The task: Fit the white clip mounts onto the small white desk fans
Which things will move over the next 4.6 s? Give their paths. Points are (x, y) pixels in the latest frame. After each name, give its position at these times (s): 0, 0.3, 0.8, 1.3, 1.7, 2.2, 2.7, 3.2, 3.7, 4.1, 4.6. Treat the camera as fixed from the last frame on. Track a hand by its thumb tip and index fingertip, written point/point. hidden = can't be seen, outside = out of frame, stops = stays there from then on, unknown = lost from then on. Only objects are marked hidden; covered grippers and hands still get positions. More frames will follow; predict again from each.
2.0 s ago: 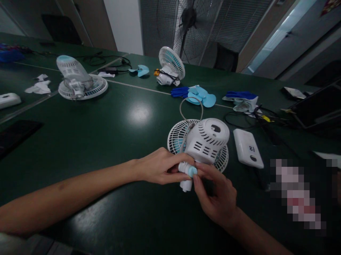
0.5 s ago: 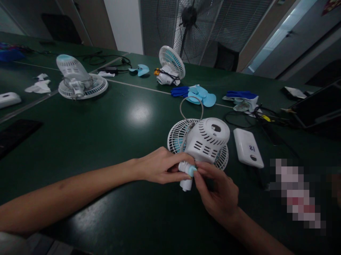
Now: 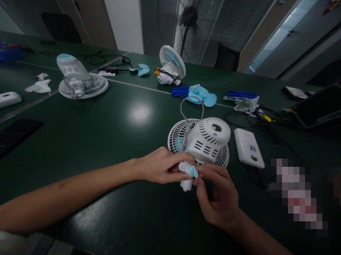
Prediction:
right hand: (201, 182)/(199, 169) (199, 181)/(197, 169) (198, 179)/(197, 166) (197, 176)/(196, 166) (197, 174)/(196, 169) (200, 180)/(196, 178) (200, 182)/(196, 171) (195, 176)/(199, 167) (201, 182)/(200, 171) (200, 179)/(197, 168) (197, 173)/(195, 166)

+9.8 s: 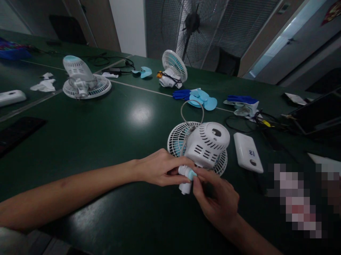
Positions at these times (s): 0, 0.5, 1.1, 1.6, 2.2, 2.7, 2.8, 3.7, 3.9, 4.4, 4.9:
right hand: (197, 177)/(195, 171) (201, 184)/(195, 175) (196, 179)/(196, 169) (199, 184)/(192, 173) (197, 180)/(192, 171) (195, 175)/(198, 183) (195, 175)/(197, 185) (194, 176)/(197, 182) (194, 175)/(196, 185) (198, 183)/(193, 173) (194, 177)/(197, 180)

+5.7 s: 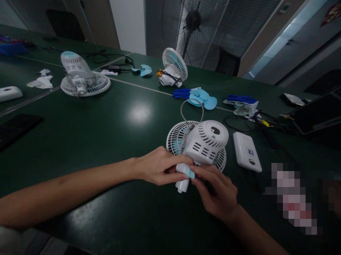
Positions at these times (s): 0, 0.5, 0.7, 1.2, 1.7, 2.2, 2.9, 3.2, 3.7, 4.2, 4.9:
right hand: (196, 179)/(191, 171) (193, 175)/(194, 183) (194, 177)/(194, 182) (197, 177)/(190, 171) (193, 175)/(196, 182) (195, 179)/(195, 179) (193, 177)/(194, 178) (193, 174)/(196, 186) (196, 182)/(191, 173) (193, 175)/(197, 187) (194, 181)/(193, 173)

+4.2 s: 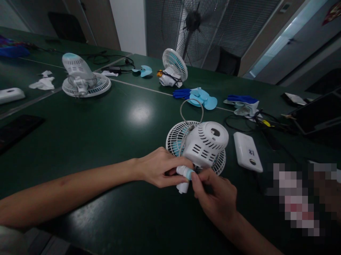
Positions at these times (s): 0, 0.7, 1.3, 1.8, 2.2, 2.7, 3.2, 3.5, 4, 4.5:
right hand: (193, 175)/(197, 187) (195, 181)/(193, 173) (193, 175)/(196, 189) (195, 181)/(193, 173) (193, 177)/(195, 177) (197, 180)/(194, 174) (194, 176)/(197, 188) (196, 182)/(192, 175) (195, 175)/(195, 184) (198, 178)/(193, 173)

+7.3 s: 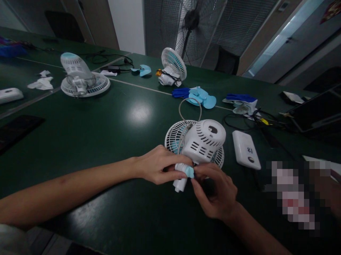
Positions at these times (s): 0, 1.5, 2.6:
small white desk fan: (197, 145) (198, 145) (132, 79)
light blue screw knob: (190, 172) (191, 173) (129, 84)
left hand: (183, 179)/(191, 168) (188, 181)/(191, 167) (126, 85)/(122, 79)
right hand: (195, 179)/(193, 173) (196, 176)/(198, 191) (192, 178)/(197, 194)

